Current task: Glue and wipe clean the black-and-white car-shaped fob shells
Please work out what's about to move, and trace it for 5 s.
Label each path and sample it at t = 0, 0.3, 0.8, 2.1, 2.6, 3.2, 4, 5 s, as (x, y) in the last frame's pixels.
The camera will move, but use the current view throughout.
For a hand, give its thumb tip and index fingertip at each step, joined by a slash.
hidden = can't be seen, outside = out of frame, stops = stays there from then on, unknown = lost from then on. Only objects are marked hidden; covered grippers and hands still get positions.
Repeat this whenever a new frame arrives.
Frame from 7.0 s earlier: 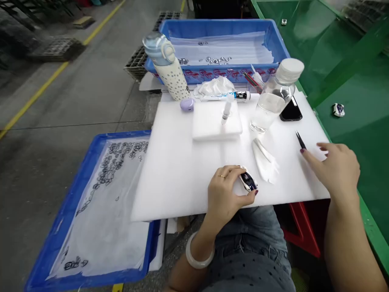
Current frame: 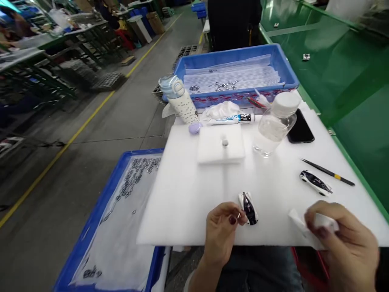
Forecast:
black-and-white car-shaped fob shell: (249, 208) (249, 208) (249, 208) (249, 206) (250, 205) (251, 207) (252, 206) (242, 204)
white wiping cloth: (311, 225) (255, 213) (254, 218) (265, 206) (267, 207) (272, 206) (261, 221) (285, 187)
small chrome trim ring: (238, 217) (228, 222) (232, 230) hidden hidden hidden hidden hidden
left hand: (238, 216)/(239, 209) (231, 228)/(233, 217) (234, 232)/(233, 220) (246, 216)/(246, 203) (245, 214)/(246, 202) (250, 222)/(254, 193) (240, 211)/(249, 201) (238, 210)/(239, 192)
right hand: (314, 220)/(313, 226) (254, 222)/(246, 224) (253, 231)/(245, 227) (257, 209)/(254, 207) (256, 208)/(255, 208) (263, 211)/(260, 208) (255, 231)/(246, 223) (247, 221)/(244, 200)

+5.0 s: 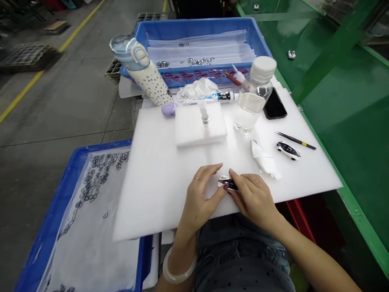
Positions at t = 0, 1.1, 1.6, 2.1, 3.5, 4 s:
black-and-white car-shaped fob shell: (228, 183) hidden (363, 194) (363, 194) hidden hidden
black-and-white car-shaped fob shell: (289, 151) (289, 151) (289, 151) (287, 150) (222, 185) (223, 184)
clear glue syringe: (204, 114) (204, 114) (204, 114) (204, 114) hidden (253, 173)
left hand: (224, 184)/(224, 167) (160, 176)/(175, 174) unknown
right hand: (234, 191)/(230, 171) (331, 129)/(328, 124) unknown

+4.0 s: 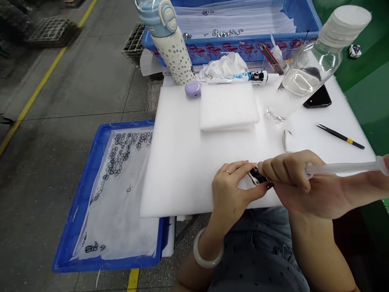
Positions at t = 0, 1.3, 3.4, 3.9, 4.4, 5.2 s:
white wiping cloth: (288, 140) hidden (377, 77) (367, 56) outside (280, 176)
clear glue syringe: (328, 170) (370, 112) (258, 85) stops
clear plastic bottle with white cap: (310, 71) (310, 71) (310, 71) (321, 85) (359, 86) (323, 78)
left hand: (266, 181)/(257, 167) (270, 189)/(259, 170) unknown

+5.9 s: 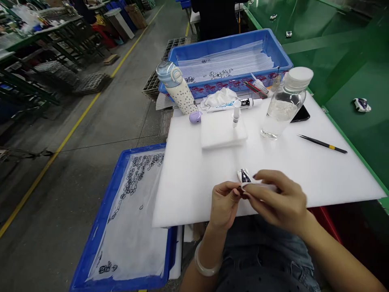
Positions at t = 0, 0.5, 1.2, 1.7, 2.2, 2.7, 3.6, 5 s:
black-and-white car-shaped fob shell: (245, 178) (245, 178) (245, 179) (245, 181) (249, 186) stops
white wiping cloth: (258, 188) (301, 180) (270, 182) (262, 182) (269, 183) (266, 183) (269, 185) (273, 170)
left hand: (241, 190)/(240, 187) (246, 192)/(244, 186) (251, 188)/(250, 181) (245, 188)/(246, 176) (256, 195)/(248, 173) (247, 187)/(247, 174) (247, 190)/(248, 179) (246, 191)/(247, 180)
right hand: (252, 193)/(247, 191) (322, 162)/(321, 168) (263, 182)/(263, 185) (252, 182)/(256, 183) (259, 181)/(259, 183) (257, 182)/(258, 185) (266, 186)/(262, 185) (256, 192)/(254, 186)

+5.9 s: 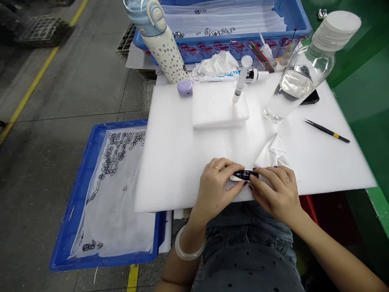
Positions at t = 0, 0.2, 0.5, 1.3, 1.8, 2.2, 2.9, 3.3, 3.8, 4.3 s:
black-and-white car-shaped fob shell: (244, 175) (244, 175) (242, 175) outside outside outside hidden hidden hidden hidden
black-and-white car-shaped fob shell: hidden hidden outside outside (241, 178) (246, 180) (249, 173) (248, 174) (249, 174) (251, 178)
clear glue syringe: (241, 80) (241, 80) (241, 80) (241, 80) (241, 80) (243, 77) (310, 163) (307, 165) (310, 171) (324, 67)
left hand: (243, 178)/(245, 168) (244, 178)/(246, 168) (225, 167)/(227, 157) (232, 173)/(235, 170) (237, 192)/(239, 166) (248, 191)/(249, 166) (255, 178)/(250, 166) (254, 178)/(250, 168) (254, 178)/(250, 167) (256, 187)/(250, 166)
right hand: (254, 182)/(250, 178) (254, 184)/(251, 180) (247, 181)/(239, 162) outside (243, 131)/(236, 124) (226, 101)/(227, 111) (327, 160)/(293, 183) (373, 146)/(291, 184) (376, 184)/(291, 185) (255, 52)/(259, 104)

